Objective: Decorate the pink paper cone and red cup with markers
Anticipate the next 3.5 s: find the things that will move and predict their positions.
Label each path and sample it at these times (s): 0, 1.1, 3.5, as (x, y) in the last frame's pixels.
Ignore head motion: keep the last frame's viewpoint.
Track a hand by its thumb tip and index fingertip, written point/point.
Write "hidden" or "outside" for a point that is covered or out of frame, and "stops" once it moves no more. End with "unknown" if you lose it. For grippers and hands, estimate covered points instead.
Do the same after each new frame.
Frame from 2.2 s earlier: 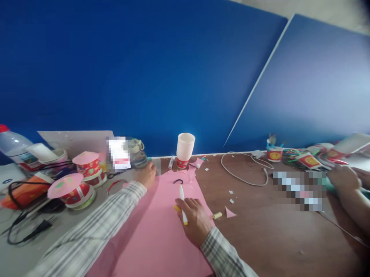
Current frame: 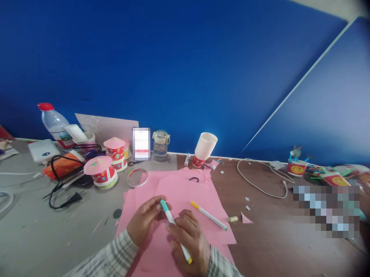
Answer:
white marker with teal cap: (176, 230) (205, 185) (177, 175)
left hand: (162, 207)/(165, 198) (142, 217)/(146, 211) outside/(174, 261)
right hand: (172, 241)/(165, 227) (196, 194)/(199, 178) (193, 216)/(198, 192)

